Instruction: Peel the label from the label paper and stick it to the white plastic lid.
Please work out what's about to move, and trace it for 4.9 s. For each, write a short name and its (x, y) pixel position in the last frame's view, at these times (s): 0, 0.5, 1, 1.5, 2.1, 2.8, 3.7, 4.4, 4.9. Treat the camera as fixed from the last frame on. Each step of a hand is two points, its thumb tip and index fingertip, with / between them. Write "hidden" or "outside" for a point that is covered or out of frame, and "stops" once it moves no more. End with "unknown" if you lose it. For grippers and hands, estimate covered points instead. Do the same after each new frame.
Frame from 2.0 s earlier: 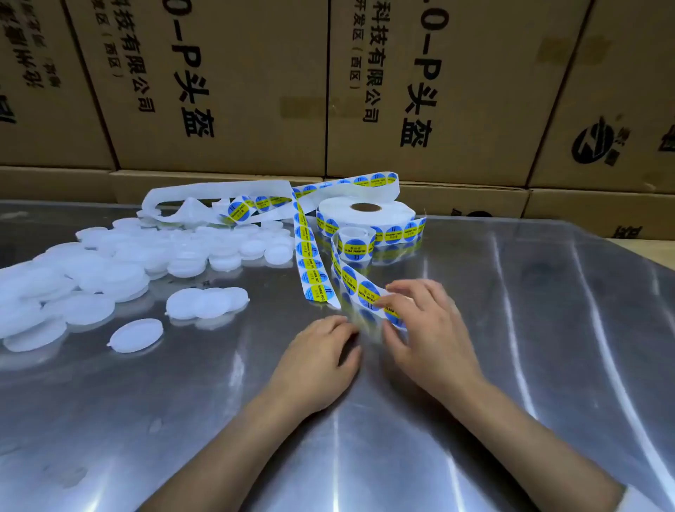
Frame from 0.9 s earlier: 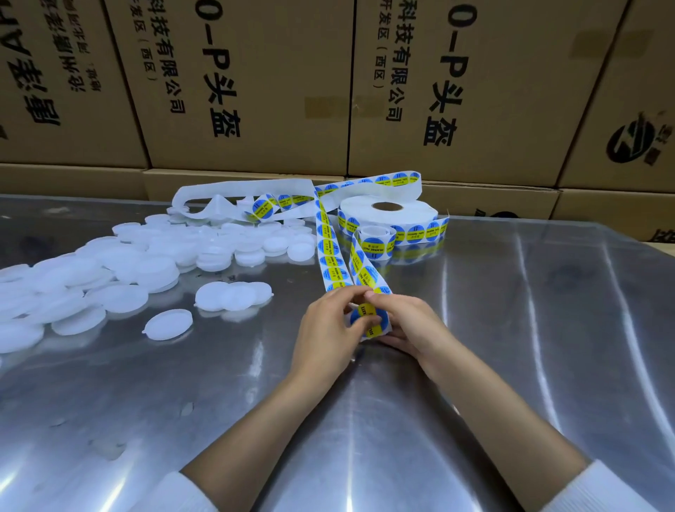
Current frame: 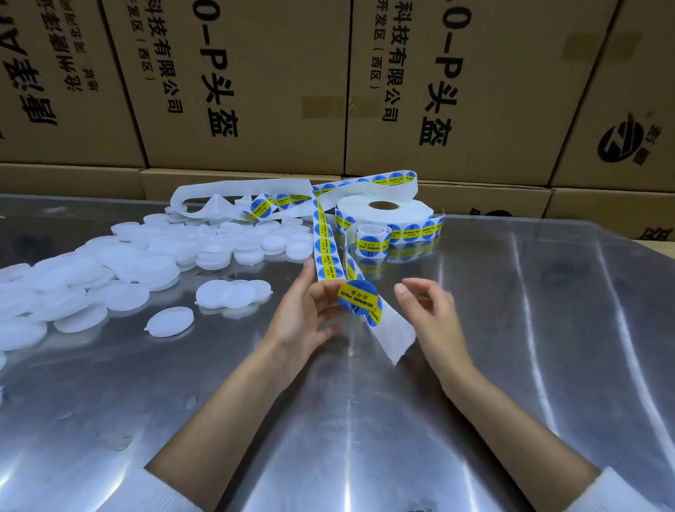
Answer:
white plastic lid: (237, 293) (262, 289) (294, 284) (365, 299) (372, 303) (361, 280) (394, 309) (422, 319) (495, 296)
white plastic lid: (257, 290) (280, 297) (305, 305) stops
round blue and yellow label: (360, 302) (368, 307) (378, 296) (369, 303) (374, 303) (363, 280) (395, 309) (422, 316) (495, 294)
left hand: (318, 257)/(355, 288) (288, 294)/(259, 274) (303, 277)/(304, 286) (350, 283)/(372, 291) (362, 290)/(382, 297) (351, 265)/(368, 268) (386, 290)/(401, 303) (363, 320)/(368, 307) (347, 324)/(340, 298)
right hand: (396, 288)/(397, 285) (372, 312)/(378, 310) (386, 296)/(386, 302) (378, 301)/(377, 312) (382, 302)/(379, 315) (390, 281)/(406, 304) (404, 268)/(396, 324) (437, 304)/(450, 315) (435, 296)/(438, 271)

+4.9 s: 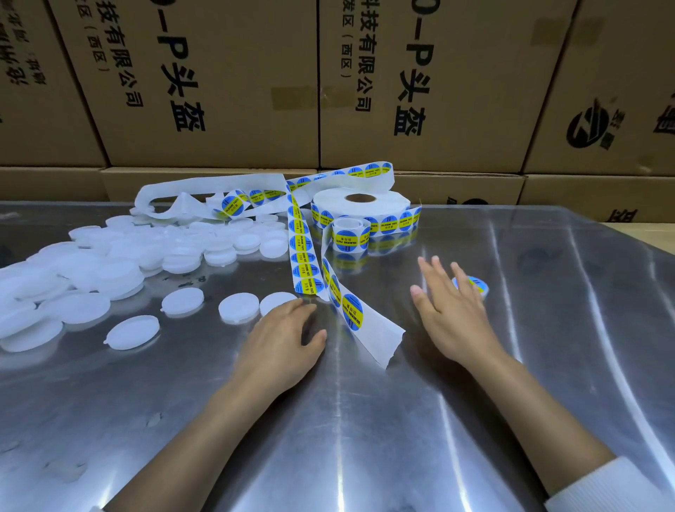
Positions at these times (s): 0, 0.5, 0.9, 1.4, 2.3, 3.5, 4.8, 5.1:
label paper strip: (352, 311) (353, 310) (351, 298) (350, 302) (338, 273) stops
white plastic lid: (470, 287) (507, 278) stops
white plastic lid: (278, 305) (328, 329) (324, 324) (324, 324) (324, 324) (324, 307) (351, 303) (351, 301)
round blue and yellow label: (470, 285) (507, 275) stops
round blue and yellow label: (352, 311) (354, 310) (350, 314) (350, 306) (355, 282) (358, 304) (354, 302) (352, 299)
left hand: (323, 323)/(316, 296) (345, 330)/(345, 307) (358, 325)/(354, 311) (352, 316)/(362, 316) (339, 282)/(346, 272) (342, 324)/(322, 284) (380, 323)/(350, 282) (382, 319)/(351, 279)
right hand: (412, 289)/(415, 263) (363, 317)/(352, 307) (352, 318)/(347, 329) (359, 320)/(356, 338) (374, 267)/(349, 304) (368, 295)/(358, 301) (361, 294)/(362, 302) (359, 295)/(372, 247)

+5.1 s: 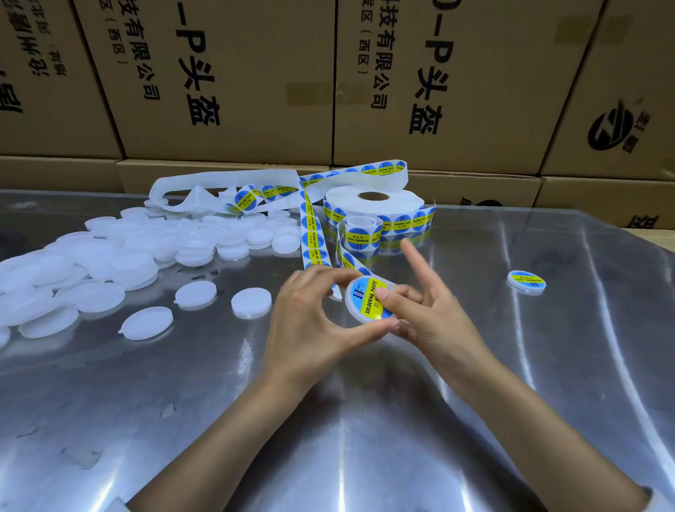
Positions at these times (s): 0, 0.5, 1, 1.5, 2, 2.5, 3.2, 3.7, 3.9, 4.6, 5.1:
label paper strip: (356, 268) (356, 268) (356, 268) (356, 268) (356, 268) (356, 268) (366, 304) (366, 300) (370, 304) (381, 297) (375, 333)
white plastic lid: (369, 300) (389, 309) (401, 312) (418, 284) (460, 297) (460, 288) (476, 280) stops
white plastic lid: (251, 303) (251, 303) (251, 303) (251, 303) (270, 303) (306, 317) (335, 314) (339, 318) stops
round blue and yellow label: (370, 299) (391, 307) (404, 311) (418, 282) (460, 295) (461, 286) (477, 277) stops
round blue and yellow label: (365, 281) (365, 281) (365, 281) (365, 281) (365, 281) (365, 281) (353, 295) (359, 306) (366, 310) (350, 285) (377, 312)
round blue and yellow label: hidden hidden hidden hidden hidden hidden hidden hidden hidden (365, 285) (350, 281)
left hand: (399, 320)/(368, 278) (412, 341)/(387, 280) (400, 329)/(407, 295) (359, 303)/(359, 299) (319, 307)/(297, 307) (324, 313)/(324, 306) (360, 316)/(348, 275) (374, 326)/(373, 295) (374, 326)/(375, 293) (344, 282)/(351, 287) (379, 315)/(380, 305)
right hand: (375, 294)/(390, 246) (373, 291)/(367, 316) (412, 265)/(375, 305) (427, 258)/(409, 286) (472, 296)/(469, 288) (454, 297)/(446, 282) (385, 325)/(381, 326) (376, 328)/(359, 317) (385, 328)/(363, 326) (418, 319)/(398, 318) (385, 276)/(377, 310)

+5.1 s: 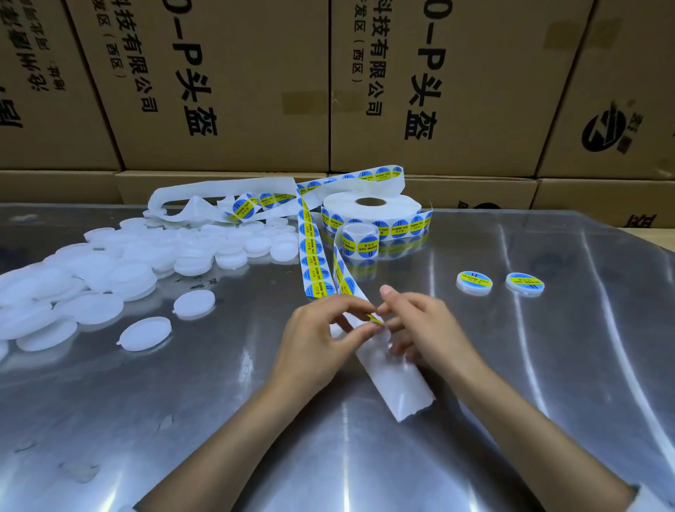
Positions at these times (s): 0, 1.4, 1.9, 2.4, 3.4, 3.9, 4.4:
white plastic lid: (336, 328) (351, 293) (369, 300) (371, 300) (386, 307) (395, 306) (417, 328)
round blue and yellow label: (374, 319) (375, 291) (372, 297) (373, 297) (389, 304) (396, 304) (417, 327)
left hand: (376, 322)/(378, 311) (366, 312)/(344, 254) (387, 319)/(358, 250) (394, 315)/(359, 249) (407, 330)/(376, 257) (400, 324)/(408, 305) (278, 305)/(250, 281)
right hand: (382, 283)/(375, 316) (381, 280)/(377, 289) (378, 287)/(374, 297) (373, 286)/(375, 297) (369, 284)/(366, 309) (408, 261)/(378, 304) (417, 297)/(426, 322)

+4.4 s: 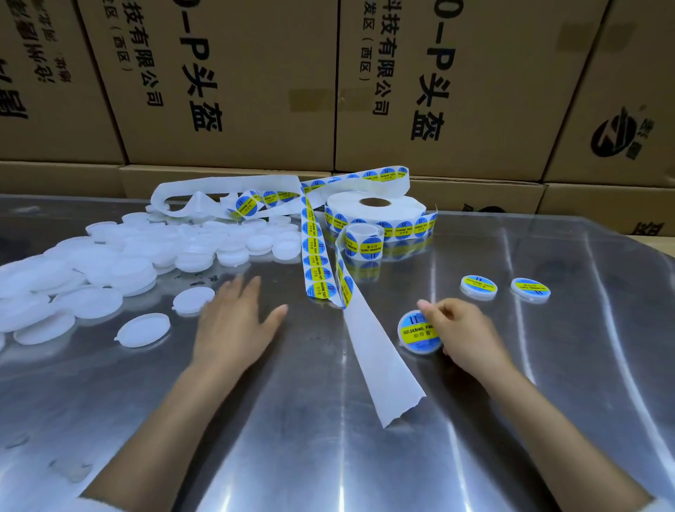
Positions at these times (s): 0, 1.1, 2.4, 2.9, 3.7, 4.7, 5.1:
label paper strip: (361, 320) (361, 320) (374, 329) (390, 309) (398, 345) stops
white plastic lid: (421, 331) (489, 306) stops
white plastic lid: (193, 302) (298, 314) (336, 323) (336, 323) (336, 323) (372, 309) (373, 310)
round blue and yellow label: (421, 330) (489, 303) stops
round blue and yellow label: (346, 290) (346, 290) (361, 307) (339, 272) (389, 309) (378, 298) (374, 307)
left hand: (279, 304)/(252, 279) (313, 317)/(318, 318) (367, 314)/(376, 309) (323, 269)/(335, 277) (376, 318)/(374, 301) (395, 338)/(358, 247) (397, 341)/(356, 245)
right hand: (421, 299)/(430, 325) (395, 305)/(393, 305) (384, 326)/(361, 318) (419, 320)/(402, 300) (393, 299)/(400, 310) (393, 296)/(383, 304) (386, 301)/(379, 310)

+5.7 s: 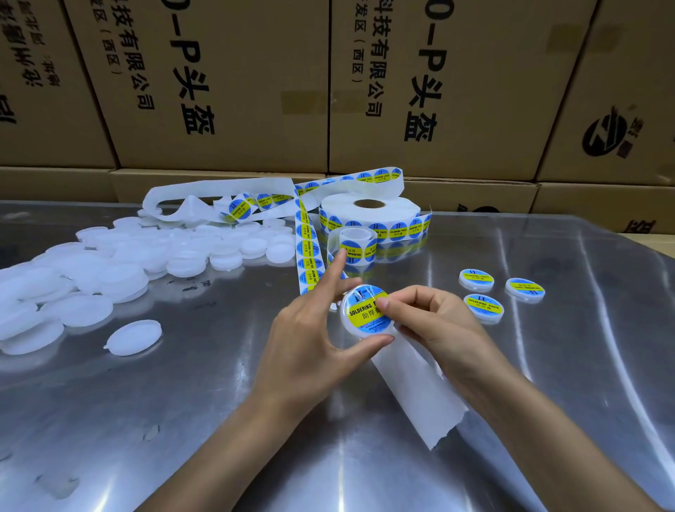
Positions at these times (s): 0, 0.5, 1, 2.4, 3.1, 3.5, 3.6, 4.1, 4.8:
label paper strip: (392, 359) (392, 359) (392, 359) (392, 359) (392, 359) (365, 335) (368, 335) (373, 339) (376, 360)
white plastic lid: (483, 307) (483, 307) (483, 307) (483, 307) (493, 309) stops
white plastic lid: (367, 312) (369, 311) (394, 330) (418, 330) (448, 296) (455, 298) stops
white plastic lid: (134, 338) (134, 338) (134, 338) (171, 330) (317, 329) (324, 336) (333, 339) (316, 351) hidden
round blue and yellow label: (483, 305) (483, 305) (483, 305) (483, 305) (493, 306) (498, 308) stops
round blue and yellow label: (368, 310) (370, 309) (395, 328) (418, 327) (449, 294) (455, 295) stops
left hand: (396, 340)/(348, 244) (396, 341)/(352, 248) (424, 359)/(392, 267) (256, 315)/(217, 304) (354, 351)/(361, 316) (344, 343)/(342, 309) (345, 340)/(350, 321) (321, 307)/(318, 297) (374, 337)/(375, 303)
right hand: (375, 303)/(378, 311) (364, 314)/(385, 247) (394, 267)/(372, 334) (424, 315)/(429, 305) (421, 308)/(433, 287) (372, 330)/(368, 305) (382, 339)/(364, 308) (385, 347)/(387, 351) (375, 335)/(359, 334)

